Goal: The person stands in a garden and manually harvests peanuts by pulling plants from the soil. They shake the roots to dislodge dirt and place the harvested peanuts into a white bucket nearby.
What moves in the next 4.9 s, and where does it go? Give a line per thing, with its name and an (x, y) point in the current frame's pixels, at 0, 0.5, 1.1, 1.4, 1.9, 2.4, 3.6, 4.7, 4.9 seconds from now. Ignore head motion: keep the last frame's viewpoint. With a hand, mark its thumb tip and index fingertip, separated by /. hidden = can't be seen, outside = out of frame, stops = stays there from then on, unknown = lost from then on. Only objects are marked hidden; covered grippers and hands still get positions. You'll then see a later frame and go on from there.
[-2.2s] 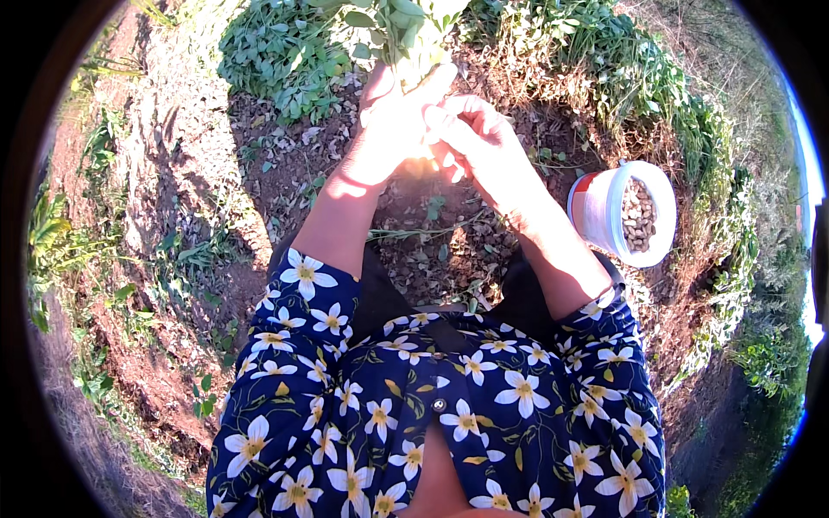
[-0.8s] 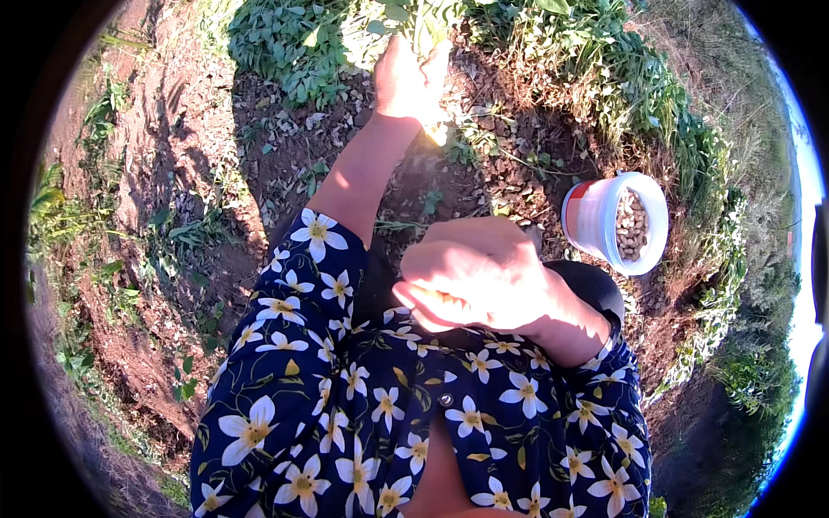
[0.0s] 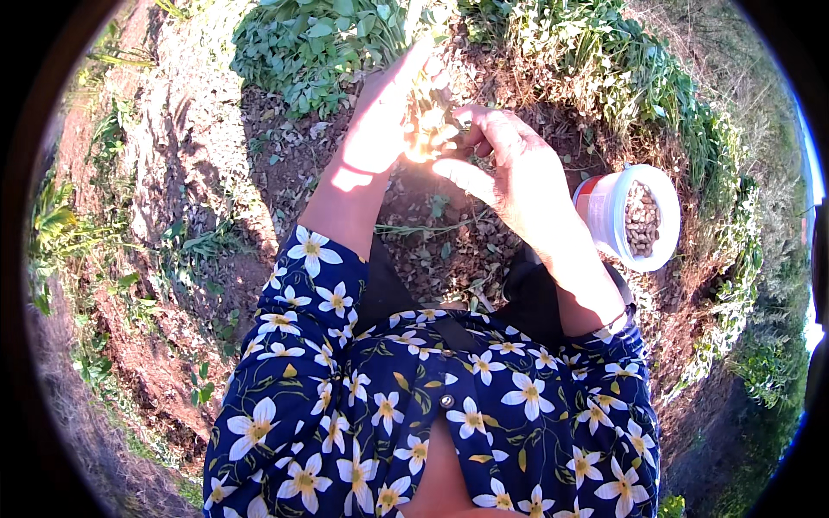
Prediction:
leafy peanut plant with roots: (414, 71) (413, 67) (397, 58) (408, 60) (390, 53) (408, 68) (353, 74) (381, 74) (382, 70)
left hand: (411, 60)/(438, 58) (420, 56)/(435, 51) (421, 58)/(426, 46) (426, 63)/(436, 54) (406, 40)/(405, 51) (430, 51)/(441, 56) (340, 32)/(355, 33) (379, 34)/(382, 51) (381, 39)/(392, 55)
right hand: (455, 161)/(469, 123) (455, 145)/(458, 114) (444, 133)/(450, 117) (448, 122)/(448, 110) (442, 130)/(437, 129) (511, 86)/(497, 85) (520, 89)/(504, 89) (443, 135)/(437, 135) (423, 150)/(435, 142)

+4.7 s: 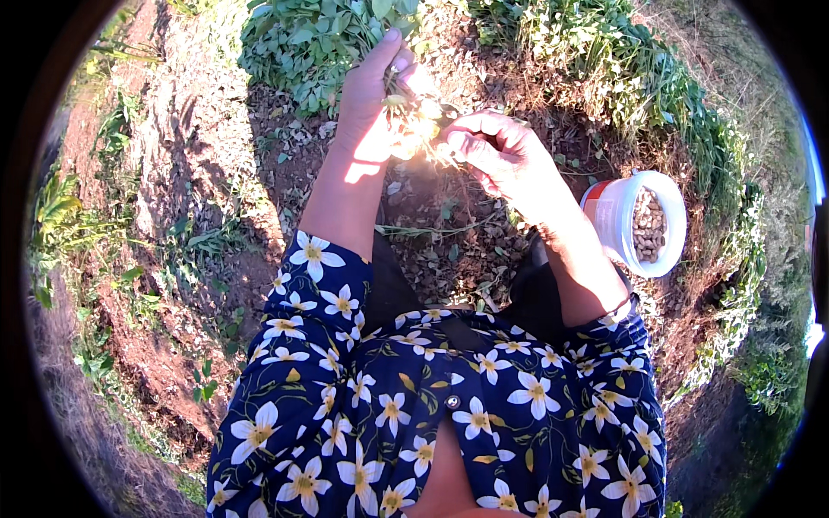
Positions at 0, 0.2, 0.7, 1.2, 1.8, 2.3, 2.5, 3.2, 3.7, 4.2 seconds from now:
leafy peanut plant with roots: (395, 75) (396, 71) (381, 68) (433, 61) (405, 62) (378, 63) (357, 70) (397, 75) (409, 67) (387, 53)
left hand: (394, 34)/(397, 52) (395, 40)/(406, 57) (384, 50)/(382, 67) (458, 68)/(461, 57) (452, 97)/(468, 59) (416, 98)/(424, 51) (413, 93)/(408, 51) (395, 53)/(414, 47) (409, 51)/(425, 49) (407, 44)/(427, 42)
right hand: (459, 140)/(451, 139) (437, 154)/(449, 146) (636, 109)/(628, 109) (555, 135)/(562, 107) (493, 109)/(482, 102) (438, 165)/(470, 131) (437, 167)/(469, 129) (605, 74)/(595, 72) (459, 139)/(462, 111) (462, 121)/(458, 119)

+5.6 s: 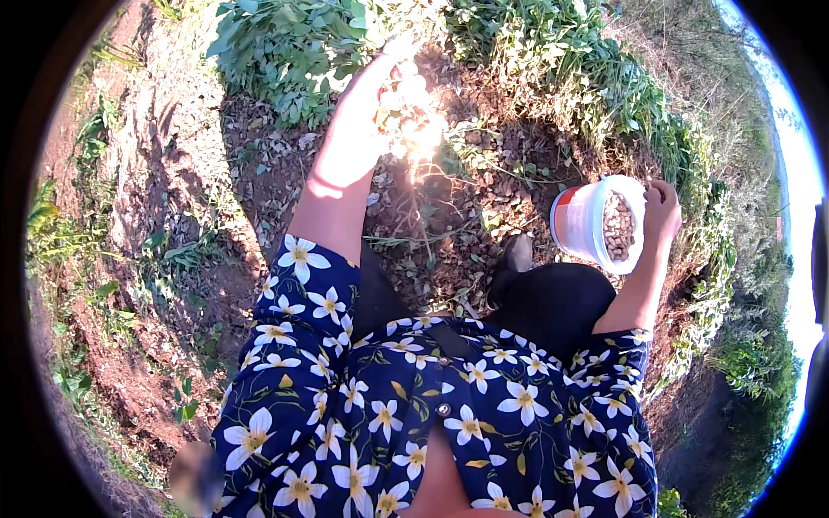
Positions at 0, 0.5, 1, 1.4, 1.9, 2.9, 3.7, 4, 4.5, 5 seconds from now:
leafy peanut plant with roots: (378, 67) (397, 64) (620, 37) hidden hidden hidden hidden hidden hidden hidden
white bucket of peanuts: (601, 223) (601, 223) (601, 223) (601, 223) (601, 223) (601, 223) (601, 223) (601, 223) (588, 208) (627, 215)
left hand: (385, 75)/(404, 51) (424, 111)/(434, 71) (398, 79)/(403, 81) (329, 67)/(339, 65) (385, 113)/(385, 104) (441, 127)/(434, 122) (449, 201)/(438, 193) (427, 211)/(436, 190) (456, 142)/(455, 134) (612, 158)/(603, 143)
right hand: (653, 190)/(654, 184) (404, 145)/(421, 109) (622, 55)/(620, 58) (480, 196)/(481, 196) (458, 220)/(460, 216) (592, 68)/(595, 78) (630, 187)/(627, 195) (608, 147)/(615, 138) (600, 179)/(604, 183) (605, 197)/(603, 195)

